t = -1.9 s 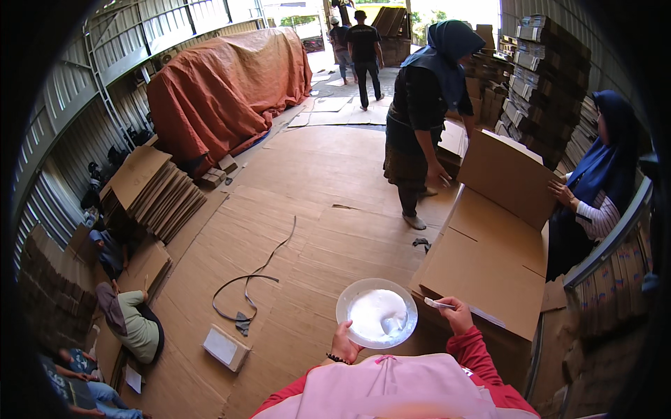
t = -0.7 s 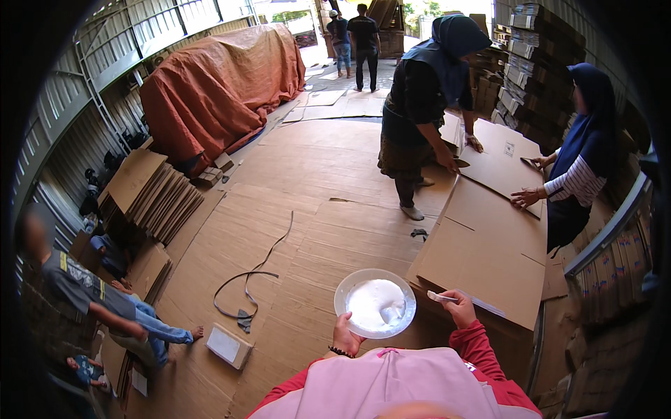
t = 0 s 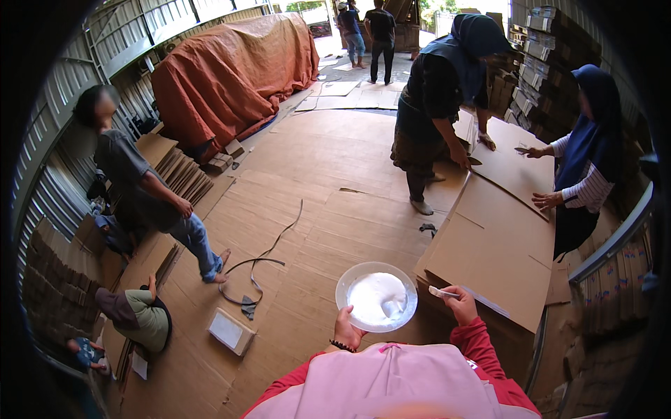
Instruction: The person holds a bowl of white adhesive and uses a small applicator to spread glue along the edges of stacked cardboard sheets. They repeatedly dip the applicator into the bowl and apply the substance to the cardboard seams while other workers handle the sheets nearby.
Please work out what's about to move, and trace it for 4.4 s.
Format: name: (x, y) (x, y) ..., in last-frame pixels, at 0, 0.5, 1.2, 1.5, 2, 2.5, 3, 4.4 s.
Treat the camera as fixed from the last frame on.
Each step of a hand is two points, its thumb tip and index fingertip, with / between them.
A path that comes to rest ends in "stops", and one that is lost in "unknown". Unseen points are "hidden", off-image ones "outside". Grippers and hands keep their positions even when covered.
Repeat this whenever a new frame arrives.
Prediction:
small flat glue applicator: (441, 293) (444, 295) (444, 297) (445, 300) (446, 303) (446, 309) (446, 306) (447, 301)
right hand: (444, 297)/(442, 293) (446, 299)/(444, 296) (447, 301)/(445, 297) (449, 304)/(447, 300) (449, 307)/(447, 304) (450, 312)/(447, 308) (448, 311)/(446, 306) (448, 307)/(446, 300)

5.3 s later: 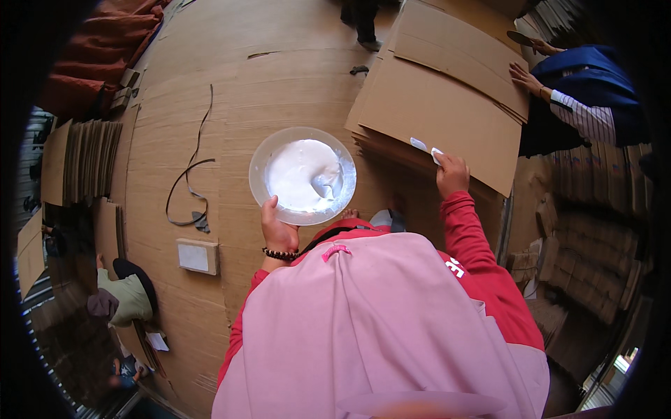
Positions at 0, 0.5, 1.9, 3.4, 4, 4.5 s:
clear plastic bowl of white glue: (302, 176) (309, 175) (315, 175) (323, 172) stops
small flat glue applicator: (437, 156) (463, 177) (485, 173) (411, 152) (353, 193) (355, 196)
left hand: (272, 197)/(282, 186) (276, 194)/(289, 183) (281, 192)/(294, 182) (292, 188)/(306, 179) stops
right hand: (440, 168)/(434, 156) (467, 190)/(463, 178) (485, 175)/(486, 167) (413, 157)/(409, 149) (369, 200)/(355, 199) (378, 205)/(363, 207)

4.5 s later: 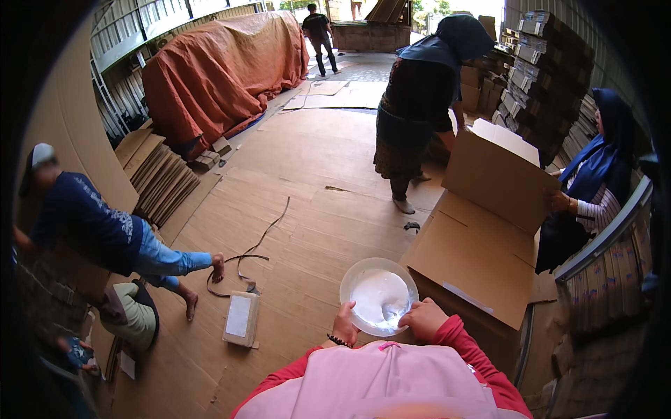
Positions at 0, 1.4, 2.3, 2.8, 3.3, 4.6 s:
clear plastic bowl of white glue: (379, 297) (419, 294) (407, 293) (343, 290) (349, 293) (350, 295)
small flat glue applicator: (399, 317) (438, 316) (479, 292) (423, 274) (422, 290) (413, 292)
left hand: (352, 301)/(362, 298) (396, 311)/(398, 298) (386, 306)/(390, 301) (324, 306)/(329, 299) stops
right hand: (416, 327)/(403, 327) (452, 309)/(443, 314) (484, 294)/(481, 290) (428, 278)/(423, 272) (426, 297)/(422, 289) (418, 297)/(414, 290)

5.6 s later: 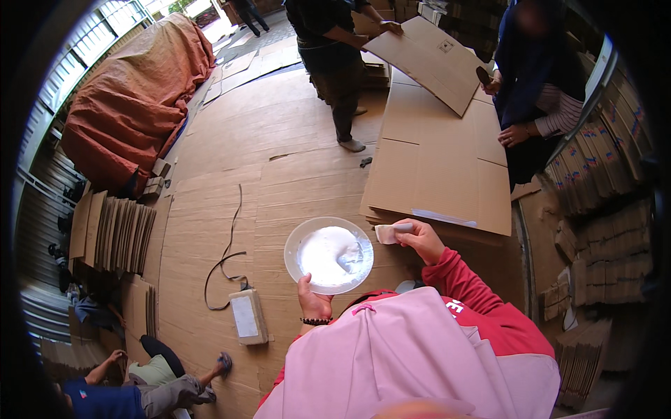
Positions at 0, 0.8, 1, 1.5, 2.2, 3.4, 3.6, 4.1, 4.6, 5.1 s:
clear plastic bowl of white glue: (328, 256) hidden hidden hidden (325, 256) (306, 308) (319, 334) (337, 335) (369, 300) (381, 291)
small flat glue applicator: (392, 231) (392, 231) (391, 232) (390, 232) (362, 240) (308, 278) (333, 318) (357, 318) (372, 252) (374, 178)
right hand: (398, 235)/(393, 230) (398, 235)/(392, 229) (398, 235)/(391, 229) (397, 235)/(391, 229) (376, 238)/(365, 235) (309, 271)/(303, 279) (332, 308)/(329, 318) (356, 312)/(357, 319) (382, 248)/(372, 250) (375, 180)/(368, 175)

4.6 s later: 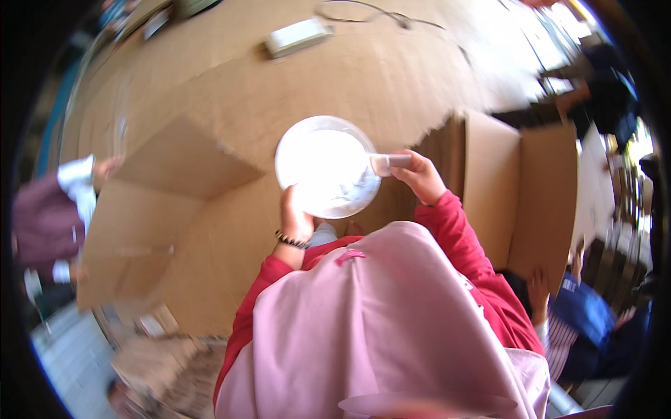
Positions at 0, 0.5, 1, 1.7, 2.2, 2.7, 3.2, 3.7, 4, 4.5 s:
clear plastic bowl of white glue: (327, 167) (346, 179) (335, 176) (335, 180) (339, 179) (340, 181) (333, 185) (328, 188) (328, 207) (324, 187)
small flat glue applicator: (388, 162) (467, 165) (456, 167) (460, 153) (449, 221) (434, 204) (450, 202) (343, 206) (343, 219) (327, 170)
left hand: (297, 185)/(308, 178) (305, 185)/(313, 179) (294, 187)/(298, 180) (296, 189)/(300, 182) (302, 187)/(306, 181) (301, 186)/(306, 180) (300, 198)/(306, 191) (303, 206)/(311, 199) (313, 216)/(320, 215) (316, 196)/(312, 198)
right hand: (394, 175)/(390, 163) (466, 166)/(470, 157) (451, 175)/(456, 164) (468, 158)/(464, 155) (454, 228)/(452, 225) (438, 210)/(437, 202) (457, 209)/(454, 203) (360, 204)/(350, 205) (351, 217)/(346, 217) (332, 168)/(330, 165)

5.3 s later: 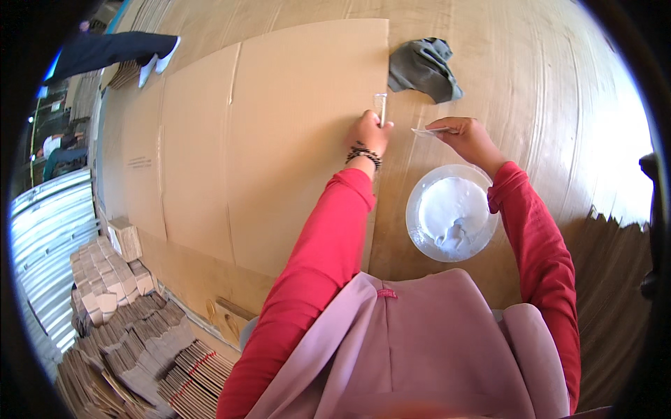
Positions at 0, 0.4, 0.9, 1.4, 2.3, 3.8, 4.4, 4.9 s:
small flat glue applicator: (429, 131) (398, 119) (386, 125) (399, 110) (387, 184) (392, 164) (389, 115) (379, 120)
left hand: (383, 124)/(375, 125) (374, 126)/(373, 128) (372, 131)/(370, 132) (374, 132)/(373, 129) (339, 166)/(315, 145) (338, 173)/(315, 153) (338, 177)/(316, 156) unknown
right hand: (440, 135)/(431, 127) (415, 118)/(403, 118) (403, 127)/(398, 127) (417, 108)/(405, 107) (412, 182)/(396, 180) (406, 163)/(394, 158) (411, 113)/(396, 111) (391, 129)/(381, 125)

